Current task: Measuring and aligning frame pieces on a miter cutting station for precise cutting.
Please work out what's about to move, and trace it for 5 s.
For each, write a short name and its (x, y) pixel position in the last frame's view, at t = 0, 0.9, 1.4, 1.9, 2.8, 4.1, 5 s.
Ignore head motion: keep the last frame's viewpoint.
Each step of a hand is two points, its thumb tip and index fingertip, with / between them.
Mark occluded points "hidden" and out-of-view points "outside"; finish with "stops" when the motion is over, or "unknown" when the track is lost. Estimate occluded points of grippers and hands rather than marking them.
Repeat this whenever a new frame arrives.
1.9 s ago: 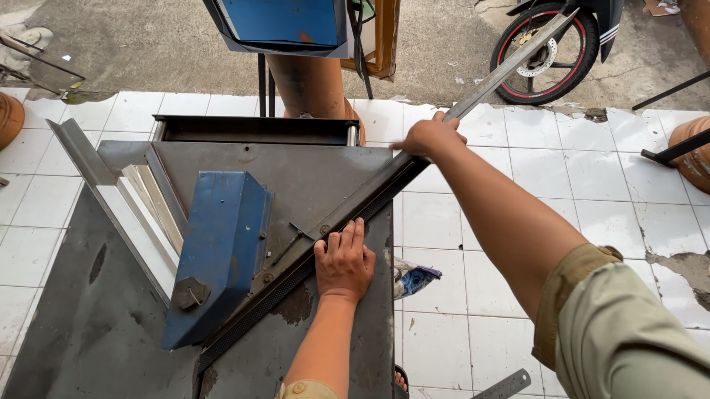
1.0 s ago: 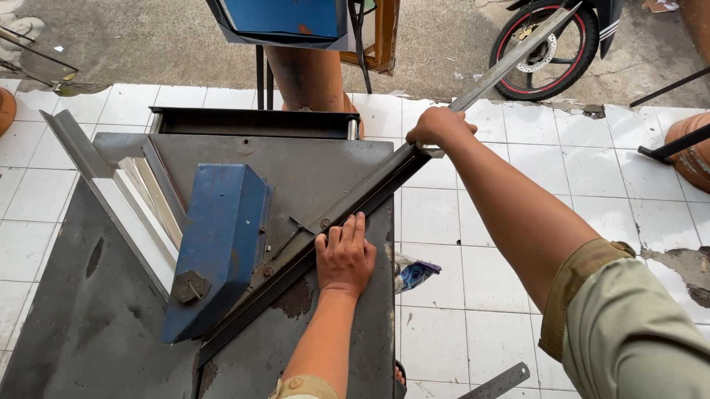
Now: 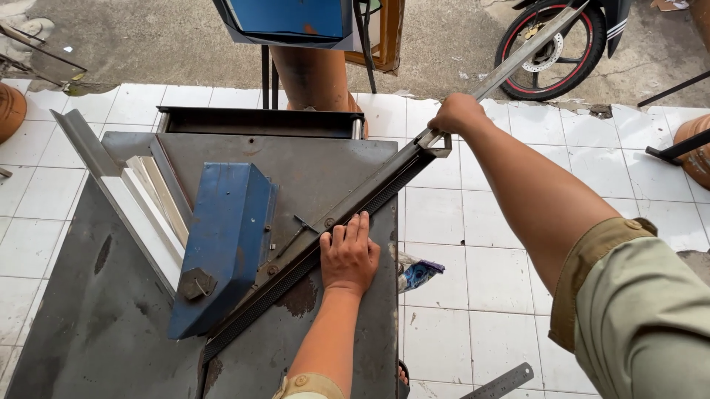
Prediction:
black ribbed frame strip: (319, 254) (321, 247) (322, 246) (320, 247) (321, 252) (300, 264) (299, 211)
metal sliding length stop: (437, 143) (433, 143) (433, 141) (433, 141) (433, 143) (422, 149) (422, 149)
left hand: (367, 240)/(364, 213) (363, 241)/(362, 214) (363, 240)/(362, 213) (363, 240)/(362, 213) (366, 243)/(362, 216) (122, 375)/(124, 344) (134, 317)/(141, 289)
right hand: (430, 125)/(438, 123) (427, 126)/(440, 127) (421, 123)/(435, 125) (426, 124)/(443, 122) (445, 145)/(453, 131) (240, 352)/(252, 311) (243, 298)/(256, 258)

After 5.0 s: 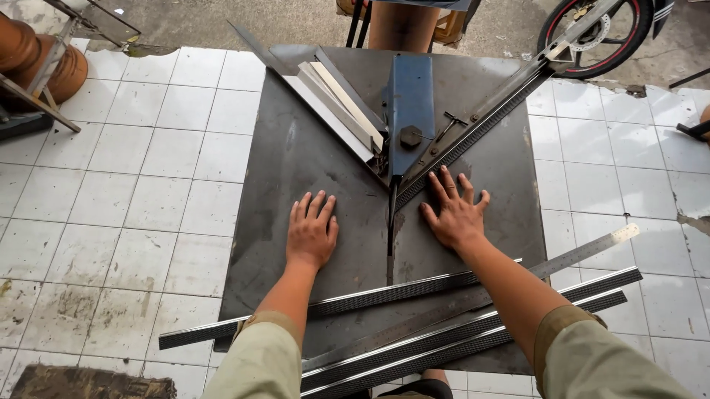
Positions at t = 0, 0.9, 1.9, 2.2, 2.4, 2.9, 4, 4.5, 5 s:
black ribbed frame strip: (474, 134) (475, 169) (398, 337) (384, 349) (385, 349) (398, 349) stops
black ribbed frame strip: (342, 303) (342, 303) (342, 303) (342, 303) (339, 322) (329, 273) (321, 202) (320, 202) (303, 153)
left hand: (333, 219)/(333, 198) (334, 267)/(330, 241) outside/(304, 386) outside/(291, 385) outside/(292, 384) (328, 386)/(332, 374) (370, 233)/(366, 229) (394, 293)/(357, 264) (375, 224)/(339, 194)
right hand: (422, 206)/(431, 174) (425, 247)/(432, 216) (481, 352)/(475, 330) (456, 371)/(458, 351) (461, 340)/(454, 312) (430, 329)/(434, 312) (440, 262)/(452, 261) (445, 255)/(457, 259) (447, 251)/(457, 255)

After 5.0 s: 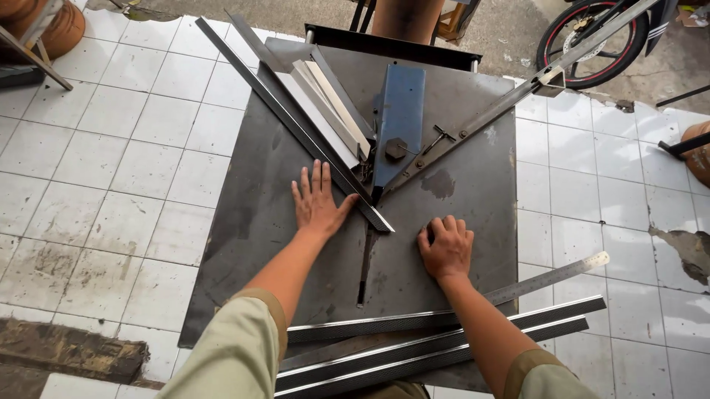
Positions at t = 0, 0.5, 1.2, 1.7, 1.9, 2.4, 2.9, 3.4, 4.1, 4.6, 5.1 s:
black ribbed frame strip: (295, 127) (297, 115) (295, 113) (294, 113) (293, 114) (294, 113) (295, 101) (294, 99) (293, 106) stops
tiny black frame offcut: hidden hidden hidden hidden hidden hidden hidden hidden (401, 207) (448, 208) (449, 206)
left hand: (358, 198)/(326, 165) (348, 185)/(326, 157) (353, 191)/(328, 158) (351, 188)/(327, 158) (351, 187)/(327, 157) (351, 188)/(325, 157) (352, 172)/(326, 142) (351, 173)/(325, 143) (353, 184)/(327, 153) stops
right hand: (425, 231)/(434, 235) (426, 229)/(434, 235) (424, 227)/(433, 232) (424, 227)/(432, 232) (424, 227)/(432, 233) (424, 227)/(432, 233) (423, 210)/(432, 215) (423, 212)/(431, 218) (404, 212)/(411, 209) (445, 216)/(455, 208) (446, 217)/(455, 208)

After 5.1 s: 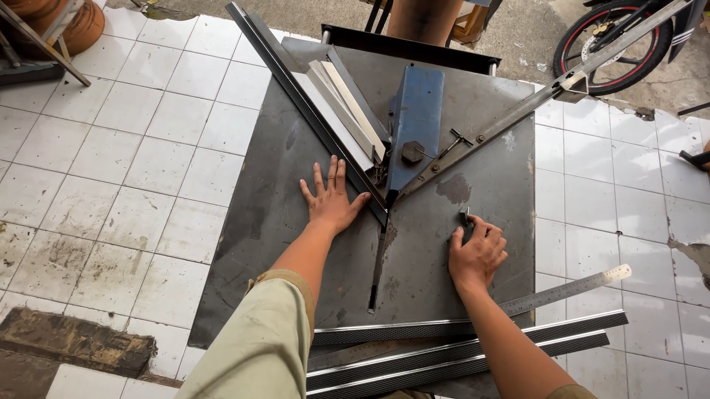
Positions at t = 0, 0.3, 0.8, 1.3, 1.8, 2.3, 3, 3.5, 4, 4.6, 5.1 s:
black ribbed frame strip: (308, 112) (310, 102) (312, 90) (312, 102) (311, 103) (313, 103) (316, 85) (314, 101) (286, 176) (315, 205) (315, 205)
tiny black frame offcut: (465, 218) (465, 208) (466, 196) (467, 210) (467, 211) (468, 209) (468, 190) (466, 199) (481, 236) (583, 230) (539, 199)
left hand: (368, 194)/(342, 162) (371, 182)/(344, 150) (373, 169)/(346, 137) (371, 183)/(345, 150) (372, 186)/(346, 153) (372, 185)/(346, 152) (373, 164)/(348, 134) (371, 194)/(353, 154) (378, 252)/(353, 220) (536, 280)/(531, 245) (545, 222)/(554, 201)
right hand: (461, 230)/(471, 221) (462, 218)/(472, 209) (464, 204)/(473, 196) (465, 220)/(474, 211) (464, 222)/(474, 211) (465, 222)/(474, 212) (465, 201)/(474, 190) (466, 218)/(469, 198) (473, 237)/(481, 227) (595, 235)/(585, 227) (548, 193)/(544, 192)

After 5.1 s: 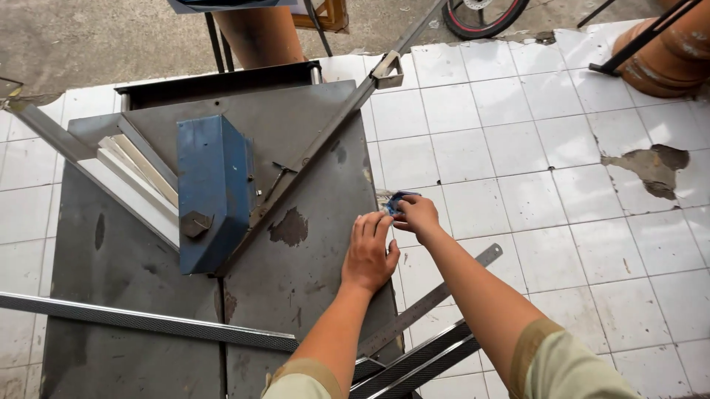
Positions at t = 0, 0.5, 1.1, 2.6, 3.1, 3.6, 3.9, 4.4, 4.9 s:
black ribbed frame strip: (122, 319) (122, 319) (136, 328) (228, 257) (230, 251) (238, 231) (233, 233) (225, 235) (216, 238)
left hand: (393, 243)/(391, 220) (364, 256)/(367, 266) (166, 364)/(145, 340) (188, 354)/(177, 334) (198, 342)/(185, 323) (200, 342)/(181, 317) (198, 342)/(185, 313) (189, 335)/(193, 315) (191, 332)/(196, 319)
right hand: (400, 201)/(404, 197) (384, 233)/(380, 226) (290, 322)/(274, 301) (249, 233)/(276, 206) (252, 251)/(271, 225) (265, 228)/(287, 204) (266, 227)/(287, 203) (240, 250)/(272, 213) (231, 260)/(253, 237)

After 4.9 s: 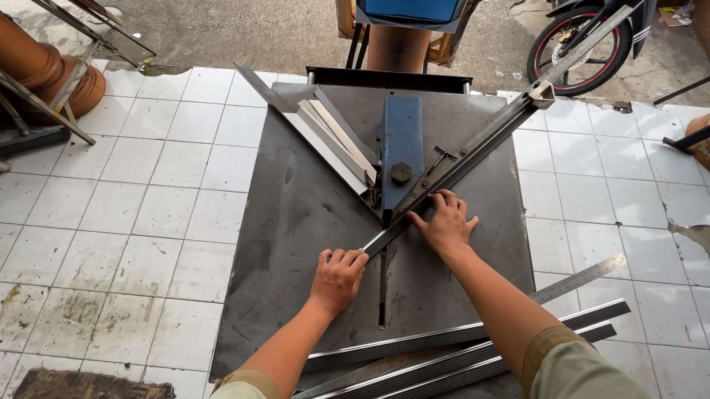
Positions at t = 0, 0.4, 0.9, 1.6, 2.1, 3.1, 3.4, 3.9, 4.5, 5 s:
black ribbed frame strip: (440, 185) (439, 187) (437, 174) (437, 179) (461, 184) (478, 208) stops
short black frame offcut: hidden hidden hidden hidden (353, 279) (388, 236) (386, 223) (386, 214) (385, 236) (499, 264)
left hand: (361, 268)/(366, 258) (357, 270)/(362, 264) (357, 253)/(363, 248) (356, 260)/(363, 253) (331, 295)/(346, 285) (363, 241)/(362, 237) (363, 227)/(360, 223) (364, 217)/(361, 213) (362, 246)/(360, 240) (501, 280)/(499, 263)
right hand: (411, 214)/(429, 201) (405, 221)/(428, 199) (405, 208)/(426, 187) (403, 212)/(426, 190) (418, 235)/(431, 215) (410, 242)/(413, 232) (407, 227)/(412, 220) (405, 216)/(411, 211) (405, 245)/(411, 234) (506, 258)/(491, 264)

